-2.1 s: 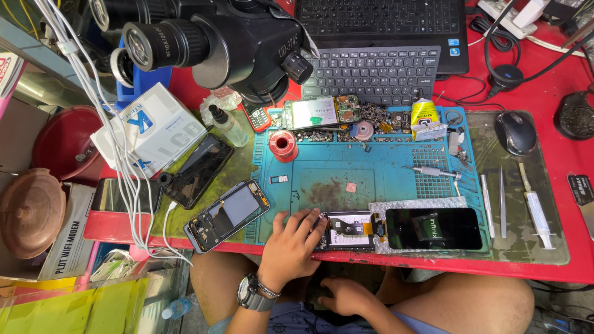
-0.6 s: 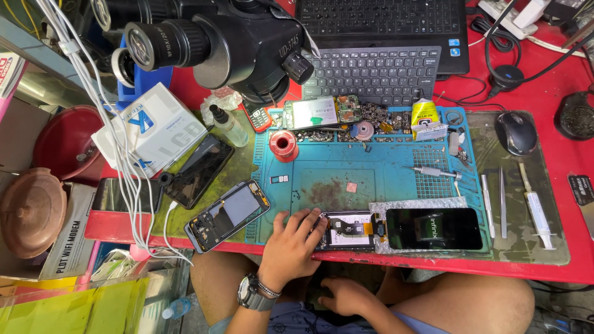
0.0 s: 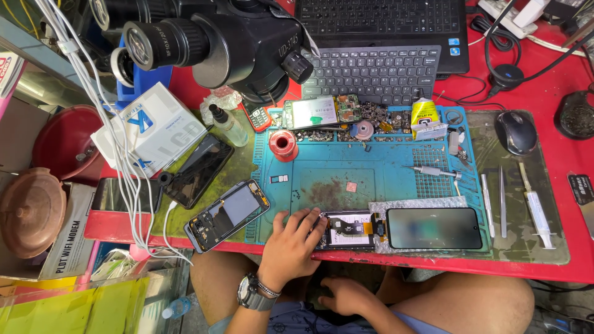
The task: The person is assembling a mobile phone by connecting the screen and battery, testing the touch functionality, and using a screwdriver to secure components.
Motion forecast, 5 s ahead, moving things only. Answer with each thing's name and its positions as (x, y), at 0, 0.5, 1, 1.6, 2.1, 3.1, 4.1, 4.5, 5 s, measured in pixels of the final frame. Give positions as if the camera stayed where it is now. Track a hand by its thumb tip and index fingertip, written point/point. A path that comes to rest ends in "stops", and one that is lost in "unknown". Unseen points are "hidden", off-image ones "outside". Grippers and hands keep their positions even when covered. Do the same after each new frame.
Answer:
right hand: (320, 300)/(322, 285) (320, 300)/(322, 285) (320, 300)/(323, 287) (377, 278)/(378, 262) (376, 250)/(393, 217) (446, 254)/(491, 227) (408, 250)/(426, 220) (408, 257)/(426, 230) (416, 261)/(432, 243)

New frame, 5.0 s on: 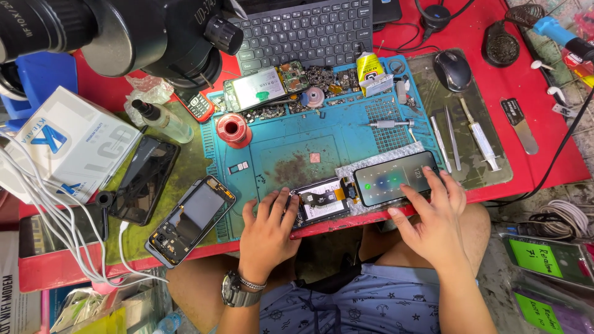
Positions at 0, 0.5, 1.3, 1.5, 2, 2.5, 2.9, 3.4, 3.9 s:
left hand: (291, 229)/(295, 198) (294, 228)/(297, 197) (296, 223)/(297, 199) (292, 225)/(292, 216) (289, 225)/(288, 221) (283, 226)/(285, 223) (290, 224)/(288, 218) (291, 223)/(289, 218) (287, 226)/(291, 193)
right hand: (392, 210)/(402, 189) (379, 201)/(388, 171) (388, 209)/(398, 187) (374, 210)/(386, 179) (371, 211)/(380, 183) (377, 216)/(387, 195) (364, 211)/(374, 185) (363, 202)/(373, 176) (371, 214)/(380, 196)

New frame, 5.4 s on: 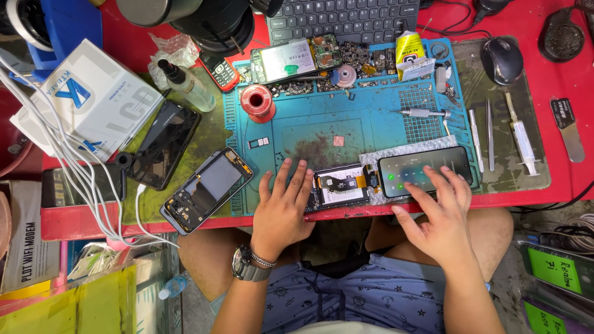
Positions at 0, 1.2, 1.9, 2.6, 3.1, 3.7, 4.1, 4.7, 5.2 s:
left hand: (306, 213)/(312, 170) (306, 212)/(306, 172) (308, 211)/(306, 171) (308, 211)/(306, 172) (307, 211)/(305, 172) (306, 210)/(306, 171) (306, 210)/(306, 171) (306, 211)/(306, 171) (312, 187)/(310, 175)
right hand: (394, 208)/(405, 187) (383, 207)/(399, 173) (385, 197)/(403, 163) (401, 192)/(419, 163) (404, 199)/(419, 173) (409, 206)/(425, 184) (378, 216)/(388, 189) (378, 222)/(390, 195) (339, 268)/(348, 260)

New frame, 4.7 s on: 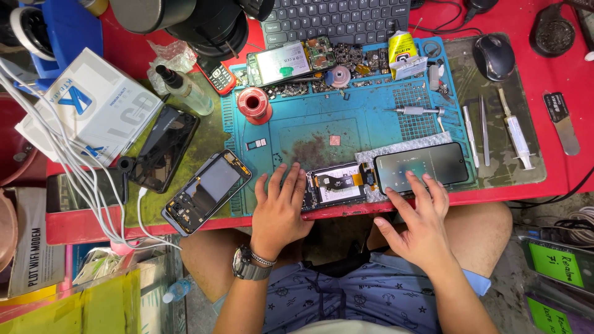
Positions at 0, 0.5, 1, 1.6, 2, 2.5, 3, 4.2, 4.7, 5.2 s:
black phone screen with flex cable: (420, 168) (420, 168) (420, 168) (420, 168) (420, 168) (420, 168) (420, 168) (416, 166) (440, 161) (526, 171)
open phone body with white-labelled battery: (328, 186) (328, 186) (328, 186) (328, 186) (328, 186) (328, 186) (328, 186) (317, 189) stops
left hand: (304, 211)/(303, 171) (308, 186)/(307, 175) (296, 169)/(298, 179) (311, 180)/(301, 181) (309, 178)/(311, 186) (308, 172)/(310, 186) (314, 172)/(308, 183) (301, 206)/(288, 184) (299, 205)/(287, 184) (304, 205)/(291, 182)
right hand: (375, 219)/(386, 192) (340, 267)/(348, 259) (341, 256)/(343, 239) (341, 259)/(341, 241) (341, 259)/(341, 241) (340, 258)/(341, 243) (340, 258)/(341, 242) (418, 194)/(406, 151) (436, 187)/(437, 137) (505, 196)/(507, 148)

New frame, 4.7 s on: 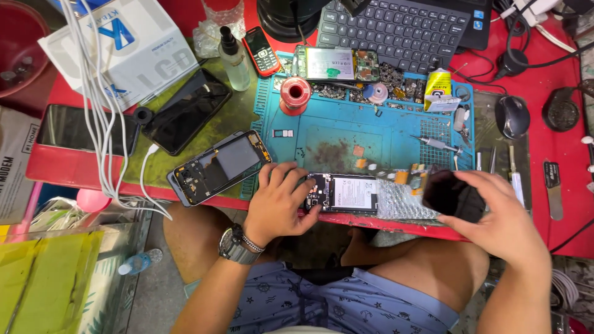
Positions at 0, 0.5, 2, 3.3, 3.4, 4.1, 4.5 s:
black phone screen with flex cable: (459, 198) (532, 225) (447, 172) (454, 178) stops
open phone body with white-labelled battery: (340, 194) (342, 192) (349, 197) (381, 213) (379, 213) (369, 214) (368, 216)
bubble wrap sleeve: (419, 199) (419, 199) (456, 171) (462, 178) stops
left hand: (319, 205)/(312, 183) (323, 207)/(316, 181) (316, 221)/(322, 186) (411, 224)/(410, 218) (409, 224)/(410, 219) (395, 231)/(392, 234) (389, 237)/(384, 236)
right hand: (447, 220)/(459, 175) (505, 243)/(517, 200) (438, 197)/(453, 159) (417, 227)/(416, 209) (416, 229)/(416, 210) (398, 243)/(403, 220) (392, 247)/(396, 222)

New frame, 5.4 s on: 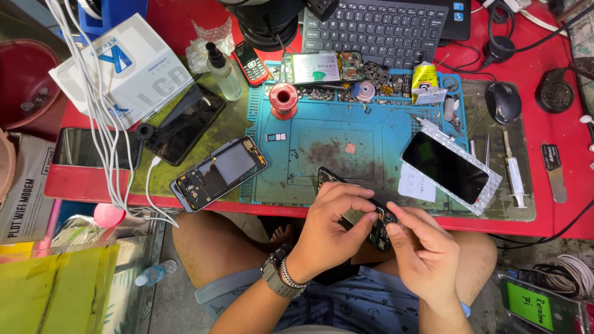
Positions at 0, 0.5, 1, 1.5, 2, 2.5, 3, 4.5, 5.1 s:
open phone body with white-labelled battery: (356, 206) (362, 198) (359, 197) (357, 196) (355, 196) (352, 201) (315, 218) (328, 223) (325, 223)
left hand: (374, 215)/(373, 211) (392, 199)/(388, 197) (389, 199)/(387, 196) (387, 199)/(385, 193) (385, 202)/(384, 195) (307, 213)/(291, 181) (264, 194)/(336, 182) (307, 193)/(345, 200) (300, 194)/(346, 201)
right hand: (391, 227)/(391, 205) (410, 203)/(409, 188) (411, 204)/(407, 190) (410, 203)/(405, 188) (407, 205)/(403, 191) (405, 212)/(401, 196) (362, 257)/(362, 239) (336, 256)/(338, 255) (369, 258)/(365, 257)

